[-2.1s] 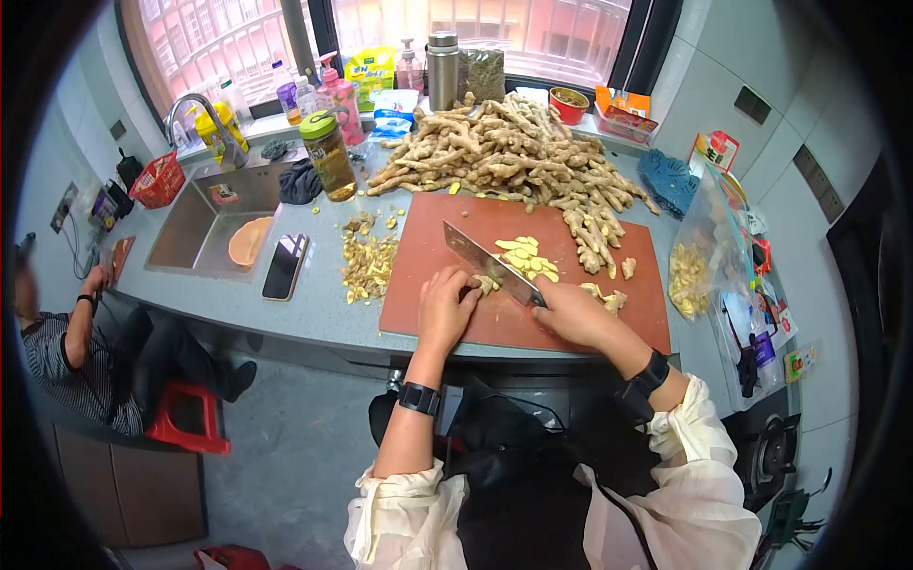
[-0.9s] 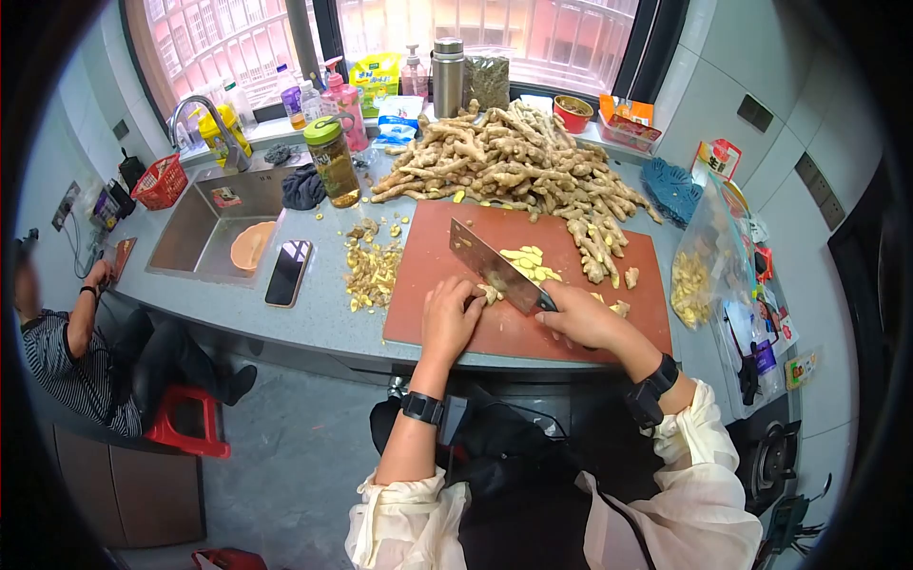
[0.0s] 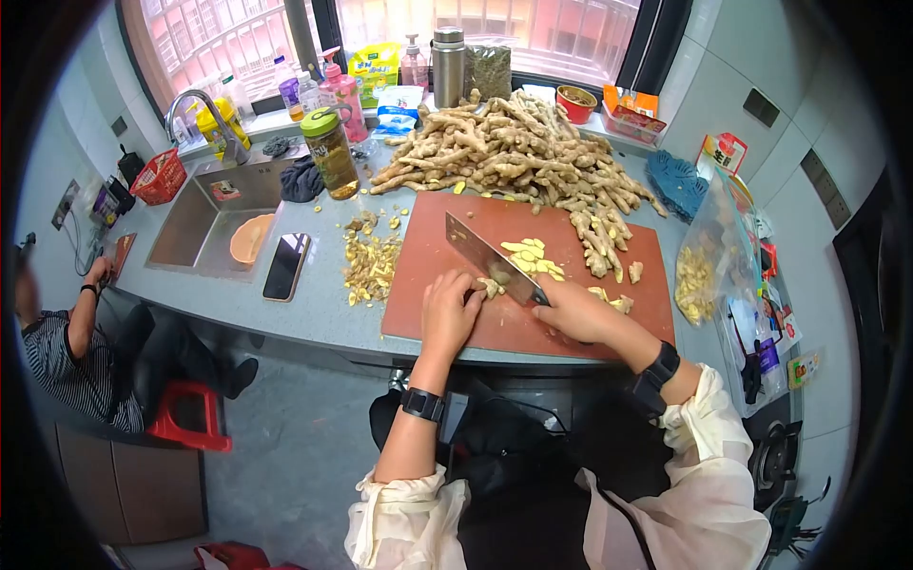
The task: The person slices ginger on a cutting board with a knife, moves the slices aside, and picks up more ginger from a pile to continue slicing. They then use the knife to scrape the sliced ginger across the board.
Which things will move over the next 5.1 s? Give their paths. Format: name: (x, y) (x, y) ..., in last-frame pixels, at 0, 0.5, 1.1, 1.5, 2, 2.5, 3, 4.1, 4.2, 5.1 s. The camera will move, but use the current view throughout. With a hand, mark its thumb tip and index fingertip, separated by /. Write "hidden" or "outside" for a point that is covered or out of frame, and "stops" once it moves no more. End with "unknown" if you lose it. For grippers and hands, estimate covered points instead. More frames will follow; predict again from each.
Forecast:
steel cleaver with black handle: (494, 262) (477, 252) (464, 246) (498, 258) (497, 261) (490, 259) (498, 264) (474, 249) (473, 248) (487, 263)
right hand: (533, 318)/(543, 304) (513, 297)/(520, 278) (504, 294)/(511, 275) (536, 304)/(544, 294) (538, 313)/(541, 303) (531, 307)/(537, 297) (540, 316)/(547, 307) (513, 291)/(517, 274) (512, 298)/(518, 282) (527, 311)/(534, 292)

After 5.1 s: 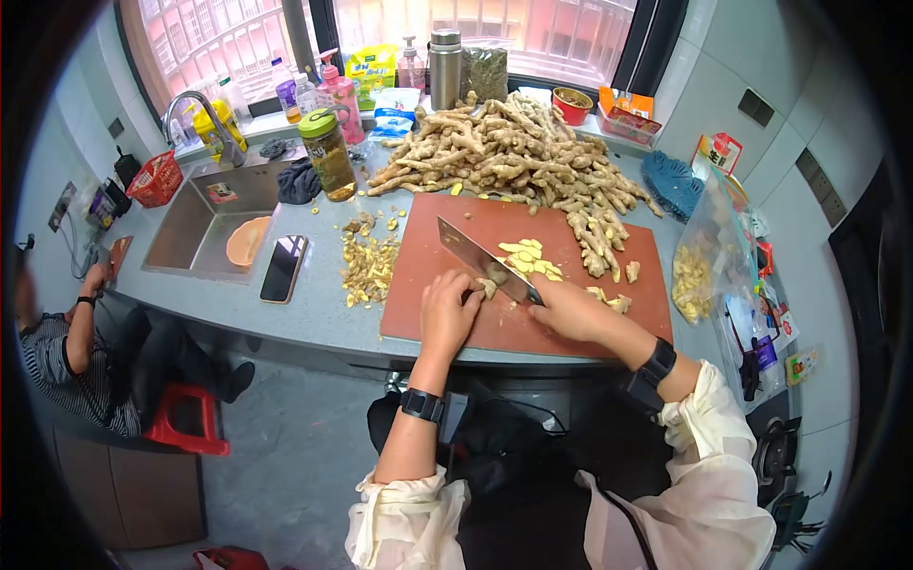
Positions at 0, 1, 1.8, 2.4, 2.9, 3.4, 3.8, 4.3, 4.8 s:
steel cleaver with black handle: (485, 264) (523, 254) (551, 248) stops
left hand: (481, 294)/(475, 291) (483, 294)/(480, 288) (472, 292)/(463, 280) (474, 308)/(465, 287) (473, 306)/(464, 289) (468, 328)/(460, 303) (461, 351)/(457, 323) (473, 349)/(461, 328) (473, 348)/(466, 332)
right hand: (526, 311)/(533, 292) (546, 308)/(542, 298) (562, 304)/(559, 295) (553, 310)/(550, 291) (549, 306)/(548, 292) (551, 303)/(552, 293) stops

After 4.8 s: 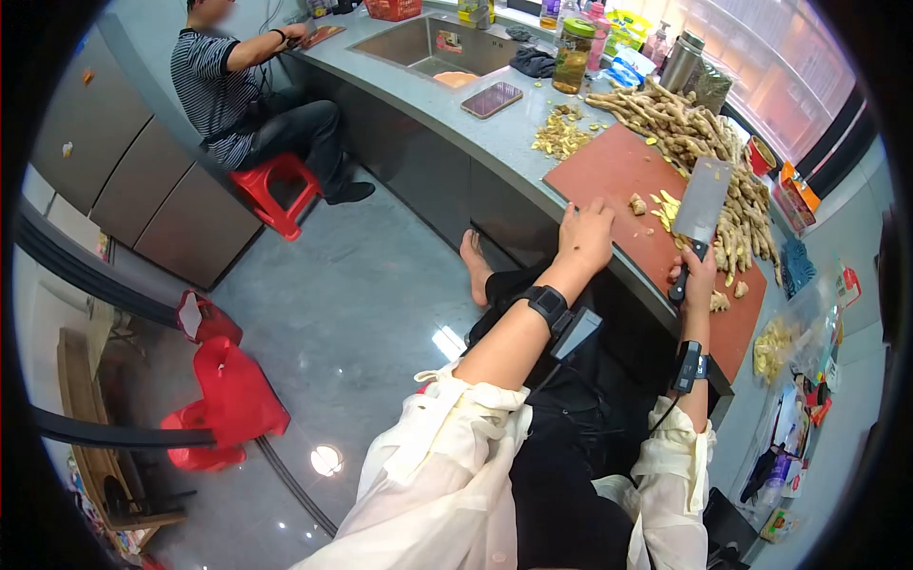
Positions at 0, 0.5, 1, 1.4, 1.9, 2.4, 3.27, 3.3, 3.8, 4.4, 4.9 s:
steel cleaver with black handle: (700, 205) (697, 203) (699, 205) (697, 204) (699, 204) (691, 201) (657, 184) (657, 184) (650, 174) (657, 181) (641, 176)
left hand: (605, 238)/(608, 222) (602, 226)/(604, 220) (624, 215)/(620, 201) (652, 216)/(648, 192) (629, 206)/(633, 195) (642, 208)/(645, 201) (637, 206)/(637, 201) stops
right hand: (686, 246)/(690, 242) (685, 249)/(690, 245) (686, 254)/(692, 246) (680, 252)/(687, 248) (680, 249)/(686, 242) (679, 250)/(682, 241) (671, 240)/(679, 230) (671, 240)/(679, 229) (662, 230)/(671, 224) (673, 237)/(681, 230) (660, 230)/(670, 222)

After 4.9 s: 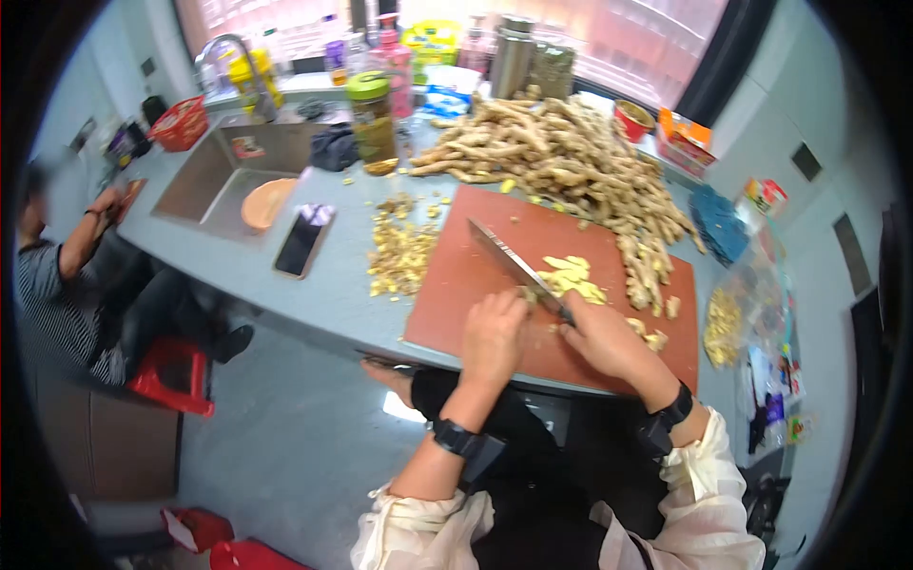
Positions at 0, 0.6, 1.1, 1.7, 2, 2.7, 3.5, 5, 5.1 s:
steel cleaver with black handle: (516, 268) (543, 268) (534, 280) (525, 278) (539, 290) (515, 268) (522, 282) (509, 279) (500, 275)
right hand: (565, 330)/(572, 311) (589, 333)/(589, 307) (584, 338)/(592, 317) (579, 335)/(588, 321) (591, 349)/(600, 334) (563, 328)/(569, 307) (578, 337)/(586, 318) (569, 334)/(575, 317) (557, 327)/(563, 309)

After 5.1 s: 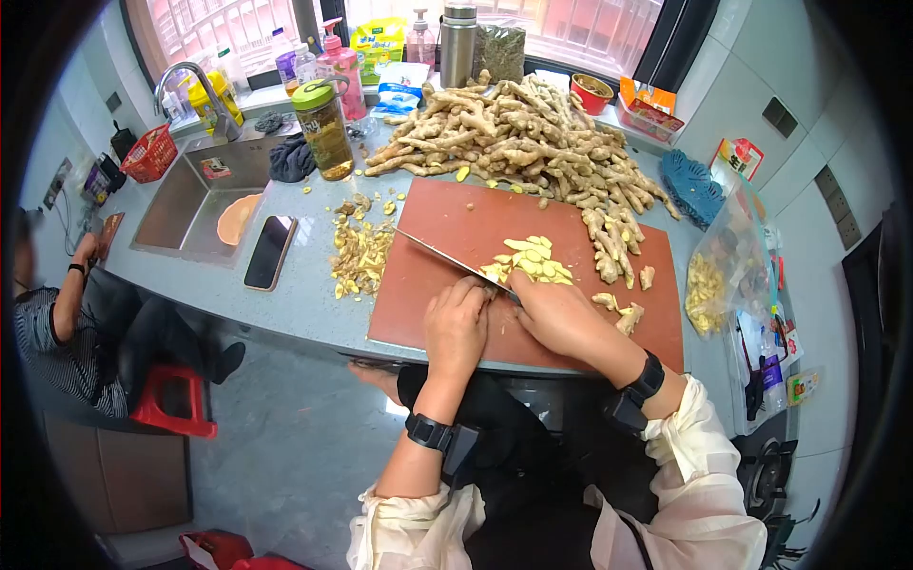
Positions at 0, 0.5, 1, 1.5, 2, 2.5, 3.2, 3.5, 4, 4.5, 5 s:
steel cleaver with black handle: (455, 264) (505, 277) (493, 277) (467, 264) (496, 275) (495, 275) (517, 256) (519, 261) (509, 261) (490, 256) (505, 264)
left hand: (485, 302)/(484, 297) (484, 301)/(483, 298) (483, 301)/(482, 299) (485, 302)/(483, 299) (483, 301)/(482, 298) (484, 302)/(482, 297) (494, 289)/(496, 269) (492, 292)/(497, 274) (492, 295)/(492, 286) (493, 293)/(490, 288) (494, 287)/(491, 281)
right hand: (519, 310)/(524, 291) (563, 330)/(569, 310) (559, 328)/(568, 308) (530, 312)/(537, 292) (557, 324)/(563, 306) (555, 325)/(563, 303) (565, 314)/(566, 290) (568, 318)/(568, 294) (562, 318)/(564, 293) (539, 313)/(548, 292) (554, 319)/(562, 298)

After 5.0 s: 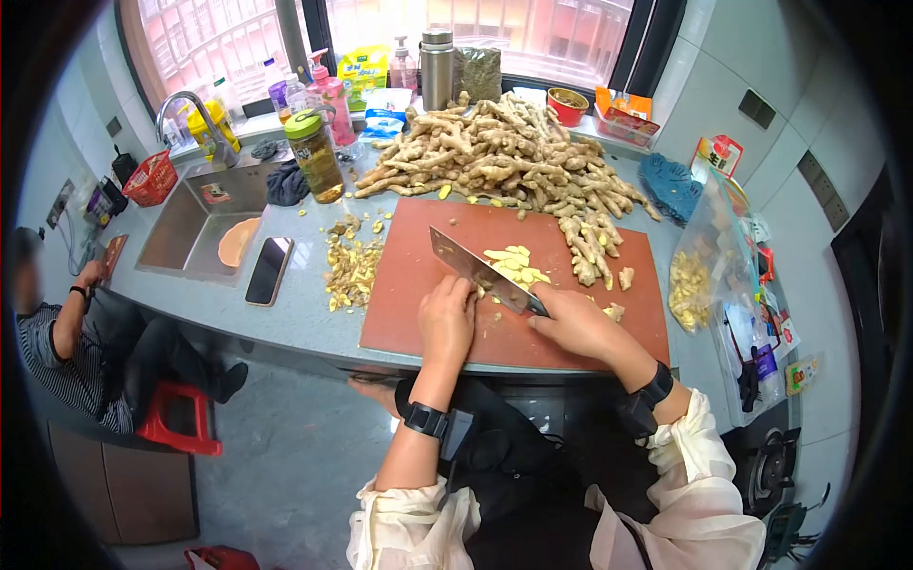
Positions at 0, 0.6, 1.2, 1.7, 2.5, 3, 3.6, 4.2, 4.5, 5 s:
steel cleaver with black handle: (482, 272) (483, 269) (465, 270) (488, 262) (478, 269) (454, 264) (469, 271) (447, 261) (479, 280) (475, 264)
right hand: (531, 320)/(539, 301) (539, 320)/(536, 289) (521, 313)/(529, 296) (534, 315)/(539, 293) (529, 322)/(531, 298) (509, 312)/(514, 291) (528, 319)/(534, 296) (503, 307)/(510, 290) (534, 327)/(543, 306) (527, 316)/(530, 290)

